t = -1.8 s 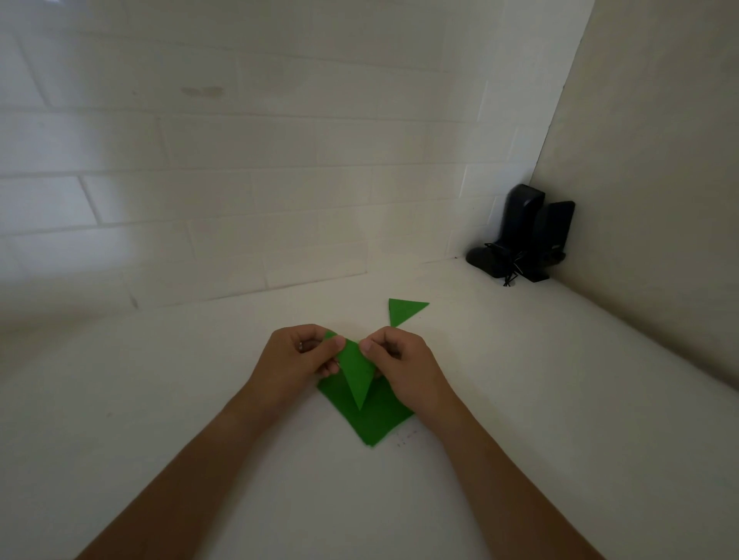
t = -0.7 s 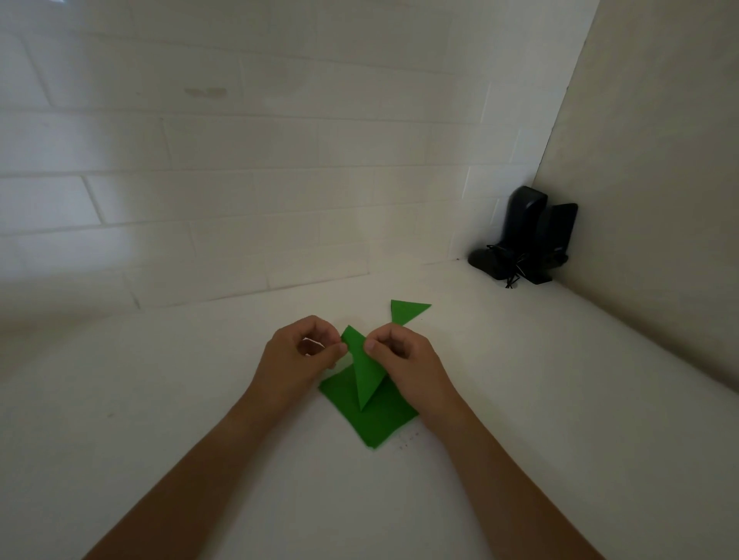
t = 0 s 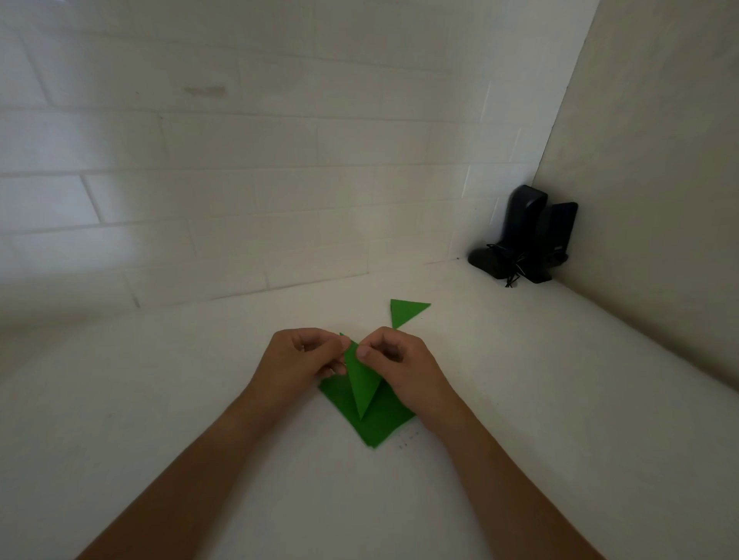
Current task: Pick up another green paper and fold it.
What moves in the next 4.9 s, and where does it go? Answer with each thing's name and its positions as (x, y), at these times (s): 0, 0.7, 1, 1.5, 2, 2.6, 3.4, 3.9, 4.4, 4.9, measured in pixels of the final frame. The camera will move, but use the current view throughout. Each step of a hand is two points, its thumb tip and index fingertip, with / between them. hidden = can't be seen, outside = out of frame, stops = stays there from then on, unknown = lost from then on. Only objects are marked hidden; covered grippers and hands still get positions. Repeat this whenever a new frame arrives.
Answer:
green paper folded into a triangle: (363, 379) (350, 371) (357, 355) (351, 360) (349, 357) (353, 376) (356, 374) (357, 367) (360, 366) (358, 384)
left hand: (347, 343)/(350, 348) (335, 336)/(334, 344) (355, 356)/(343, 338) (352, 358)/(343, 328) (337, 353)/(339, 320) (335, 353)/(341, 343) (343, 352)/(353, 339) (374, 387)/(353, 346) (352, 376)/(348, 337) (345, 349)/(349, 345)
right hand: (358, 348)/(359, 357) (361, 345)/(357, 344) (370, 339)/(368, 341) (351, 353)/(360, 340) (371, 340)/(362, 343) (358, 347)/(354, 349) (370, 343)/(371, 339) (367, 344)/(368, 340) (366, 344)/(372, 338) (365, 350)/(367, 334)

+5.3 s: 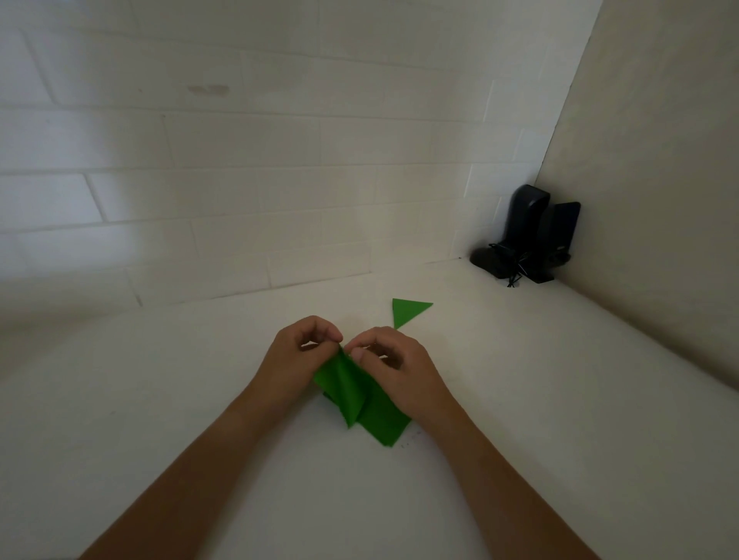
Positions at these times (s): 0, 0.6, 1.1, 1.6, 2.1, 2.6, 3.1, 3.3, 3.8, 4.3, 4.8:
green paper folded into a triangle: (344, 383) (363, 379) (363, 360) (369, 349) (367, 347) (367, 366) (346, 369) (347, 375) (357, 379) (362, 389) (358, 386)
left hand: (331, 345)/(339, 343) (339, 351)/(344, 345) (336, 336)/(338, 330) (351, 346)/(354, 347) (349, 346)/(357, 351) (353, 351)/(361, 360) (344, 339)/(347, 349) (350, 343)/(353, 356) (352, 343)/(354, 357) (352, 349)/(351, 357) (348, 344)/(346, 354)
right hand: (355, 348)/(348, 346) (359, 355)/(360, 339) (364, 341)/(365, 333) (373, 333)/(376, 319) (369, 339)/(375, 333) (370, 340)/(370, 350) (361, 346)/(363, 356) (361, 349)/(363, 358) (363, 348)/(366, 358) (360, 349)/(362, 360) (359, 348)/(359, 359)

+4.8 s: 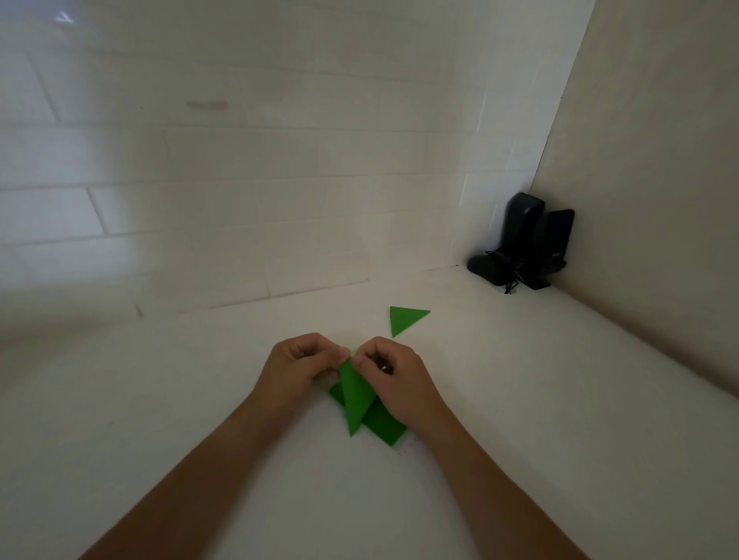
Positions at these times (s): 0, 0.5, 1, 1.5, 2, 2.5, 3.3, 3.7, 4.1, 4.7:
green paper folded into a triangle: (356, 394) (352, 379) (343, 366) (345, 365) (351, 362) (358, 378) (353, 377) (353, 380) (347, 376) (339, 366)
left hand: (346, 353)/(344, 362) (337, 345)/(336, 356) (324, 337)/(324, 347) (316, 342)/(324, 334) (339, 344)/(341, 347) (345, 349)/(346, 355) (340, 347)/(344, 353) (346, 353)/(349, 361) stops
right hand: (356, 356)/(356, 368) (360, 352)/(360, 367) (366, 349)/(366, 362) (330, 388)/(344, 361) (366, 351)/(367, 358) stops

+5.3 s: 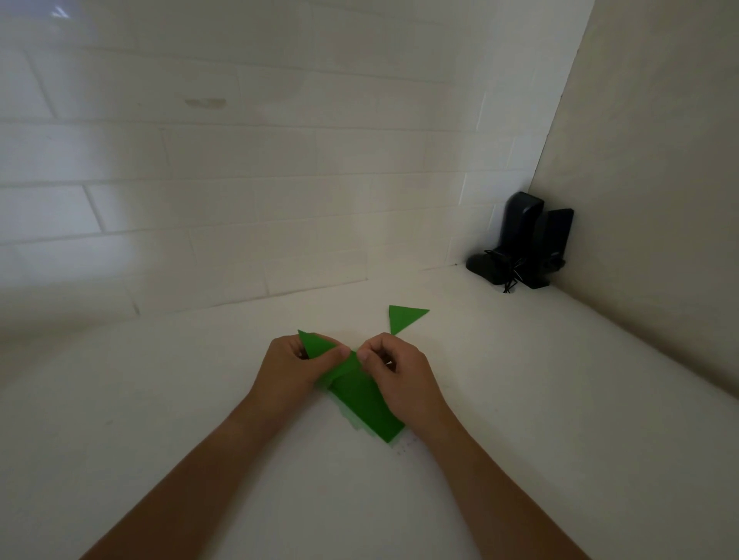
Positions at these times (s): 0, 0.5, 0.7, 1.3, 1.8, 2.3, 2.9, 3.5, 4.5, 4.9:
green paper folded into a triangle: (330, 359) (323, 350) (324, 351) (328, 358) (324, 355) (343, 364) (346, 365) (342, 359) (362, 392) (359, 383)
left hand: (344, 349)/(348, 354) (336, 341)/(340, 346) (337, 342)/(341, 348) (348, 352)/(352, 356) (343, 351)/(347, 358) (340, 345)/(343, 352) (336, 338)/(349, 344) (317, 324)/(342, 336) (362, 360)/(367, 366) (352, 359)/(358, 361)

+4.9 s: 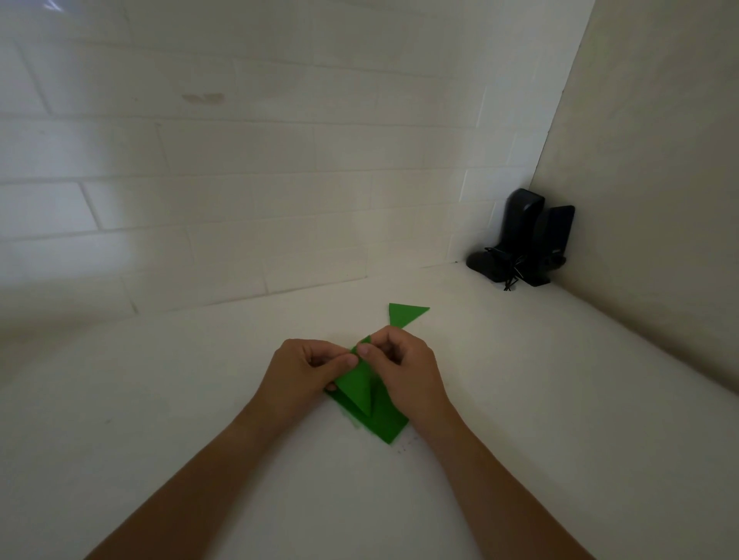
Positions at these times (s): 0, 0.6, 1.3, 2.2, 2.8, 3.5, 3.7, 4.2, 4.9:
green paper folded into a triangle: (359, 381) (357, 363) (356, 345) (338, 329) (410, 314) stops
stack of green paper squares: (376, 416) (376, 416) (376, 416) (376, 416) (386, 382) (370, 379) (365, 389) (373, 401) (373, 401)
green paper sheet: hidden hidden hidden hidden (376, 385) (363, 377) (354, 374) (345, 364) (354, 357)
left hand: (351, 357)/(357, 359) (349, 361)/(353, 357) (348, 355)/(348, 352) (331, 341)/(333, 342) (370, 401)/(369, 360) (360, 391)/(351, 339) (353, 386)/(348, 344) (331, 341)/(333, 345) (338, 345)/(339, 354)
right hand: (361, 346)/(363, 352) (361, 349)/(362, 354) (360, 349)/(362, 359) (357, 355)/(355, 356) (399, 332)/(394, 322) (386, 343)/(378, 337) (361, 360)/(361, 351) (352, 348)/(357, 341) (370, 334)/(369, 339)

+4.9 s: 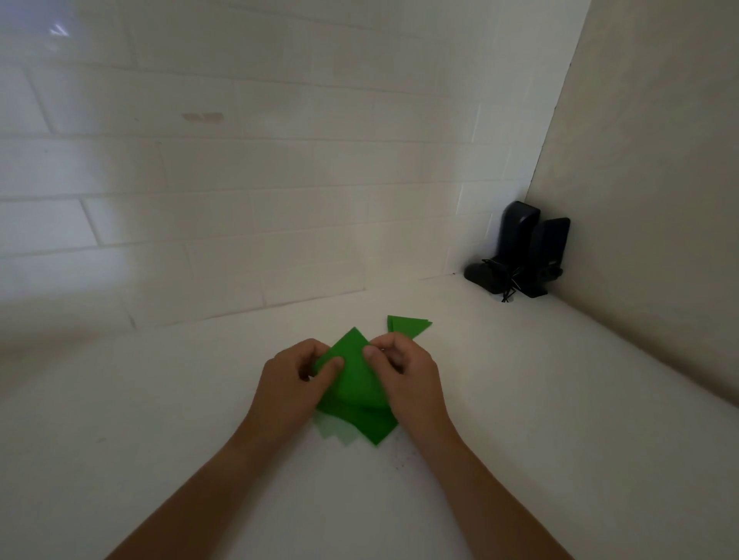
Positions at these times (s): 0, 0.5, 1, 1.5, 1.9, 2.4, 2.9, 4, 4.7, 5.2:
green paper sheet: (352, 371) (348, 377) (338, 375) (348, 390) (338, 379) (341, 381) stops
left hand: (336, 359)/(336, 368) (325, 348)/(330, 376) (345, 365)/(347, 352) (352, 378)/(342, 351) (339, 366)/(342, 350) (338, 366)/(350, 347) (342, 367)/(350, 353) (340, 367)/(348, 354) stops
right hand: (368, 348)/(367, 352) (359, 359)/(365, 355) (340, 380)/(342, 358) (363, 353)/(361, 366) (364, 350)/(361, 367) (364, 347)/(365, 369) (363, 350)/(360, 367) (359, 357)/(360, 366) (369, 347)/(369, 367) (363, 351)/(365, 372)

